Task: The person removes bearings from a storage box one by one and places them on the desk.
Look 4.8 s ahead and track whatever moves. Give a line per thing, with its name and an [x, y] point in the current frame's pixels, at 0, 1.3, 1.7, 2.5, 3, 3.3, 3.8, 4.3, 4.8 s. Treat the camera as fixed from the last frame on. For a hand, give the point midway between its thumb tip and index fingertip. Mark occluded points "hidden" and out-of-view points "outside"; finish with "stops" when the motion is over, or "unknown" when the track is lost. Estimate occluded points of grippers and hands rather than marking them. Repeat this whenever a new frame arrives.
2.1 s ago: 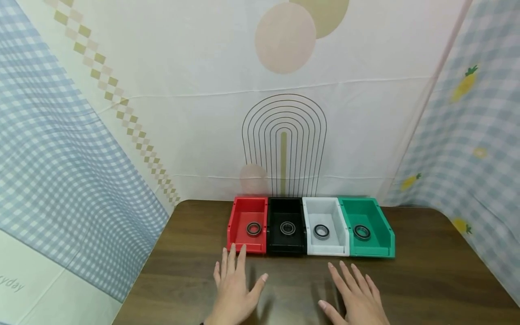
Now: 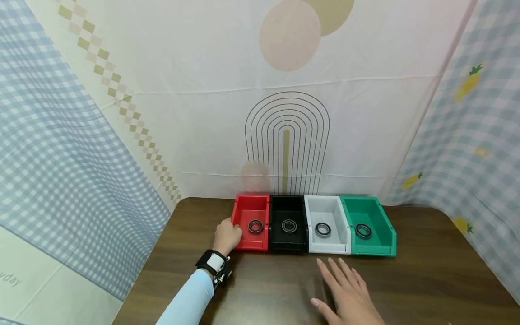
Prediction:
black and silver ball bearing: [256, 227] hidden hidden hidden [248, 232] [253, 255] [254, 269] [245, 289] [238, 297]
right hand: [313, 277] [256, 229] [256, 229] [251, 226] [247, 233] [252, 255] [253, 271] [245, 291] [238, 303]

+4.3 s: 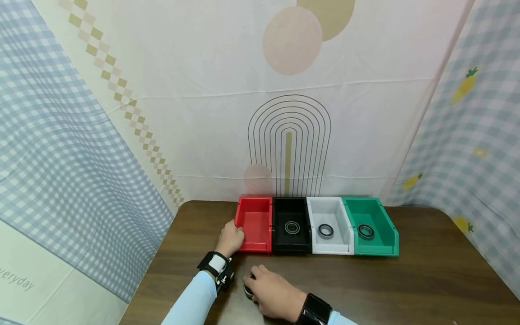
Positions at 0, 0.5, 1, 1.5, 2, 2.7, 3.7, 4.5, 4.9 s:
black and silver ball bearing: [249, 290] [243, 298] [242, 303] [242, 301] [248, 299] stops
left hand: [243, 228] [243, 228] [244, 227] [244, 227] [242, 229] [257, 237] [265, 233] [277, 215] [274, 213]
right hand: [250, 292] [243, 304] [243, 304] [241, 305] [268, 264] [308, 253] [303, 252] [302, 251] [298, 251]

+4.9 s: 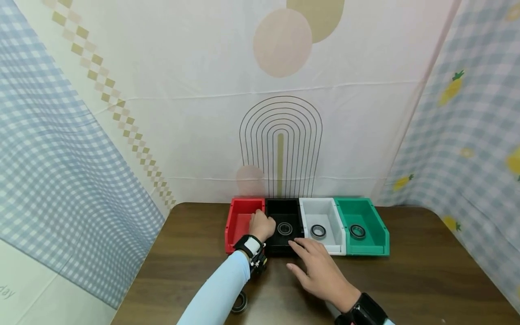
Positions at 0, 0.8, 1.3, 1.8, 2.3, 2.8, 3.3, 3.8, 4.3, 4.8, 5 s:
black and silver ball bearing: [284, 228] [284, 228] [284, 228] hidden hidden hidden hidden hidden [280, 246] [280, 282] [281, 283]
right hand: [290, 253] [284, 249] [278, 237] [277, 232] [278, 233] [278, 232] [277, 232] [280, 232] [279, 243] [279, 282] [279, 284]

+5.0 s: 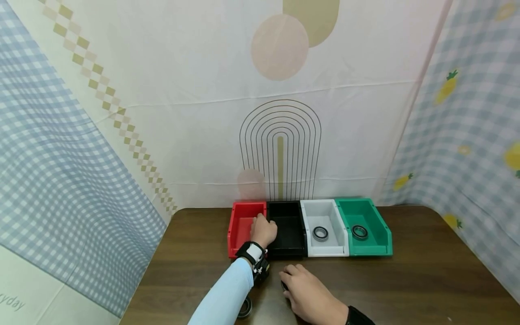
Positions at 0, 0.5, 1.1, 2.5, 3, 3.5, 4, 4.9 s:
black and silver ball bearing: [285, 285] [285, 294] [281, 296] [282, 296] [289, 297] stops
left hand: [270, 218] [271, 219] [271, 219] [270, 218] [272, 213] [289, 232] [292, 232] [298, 215]
right hand: [283, 287] [284, 299] [282, 303] [278, 297] [306, 244] [331, 240] [331, 243] [335, 247]

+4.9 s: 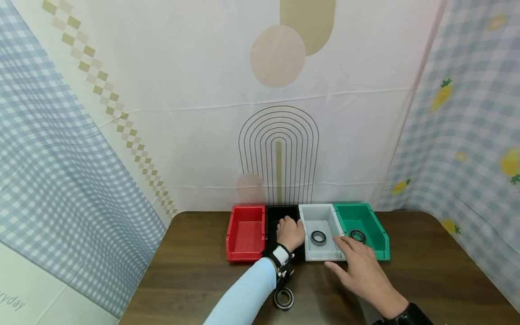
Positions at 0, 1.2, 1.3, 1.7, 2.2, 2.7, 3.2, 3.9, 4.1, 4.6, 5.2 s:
black and silver ball bearing: [318, 237] [318, 237] [318, 237] [318, 237] [318, 237] hidden hidden hidden hidden [319, 232] [326, 266]
right hand: [331, 250] [325, 253] [325, 253] [318, 244] [315, 239] [316, 240] [316, 240] [315, 239] [316, 237] [319, 231] [323, 266]

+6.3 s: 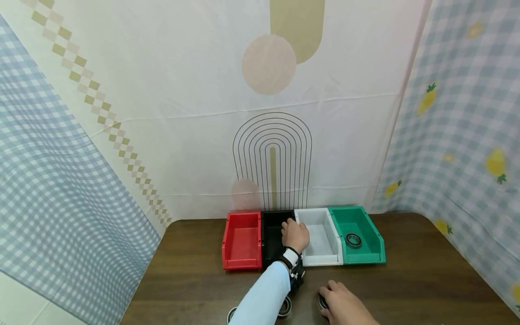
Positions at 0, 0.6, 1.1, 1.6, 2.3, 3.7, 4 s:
left hand: [298, 220] [298, 220] [298, 220] [299, 218] [305, 243] [334, 222] [336, 223]
right hand: [320, 307] [320, 308] [319, 307] [329, 268] [356, 263] [362, 263] [360, 265]

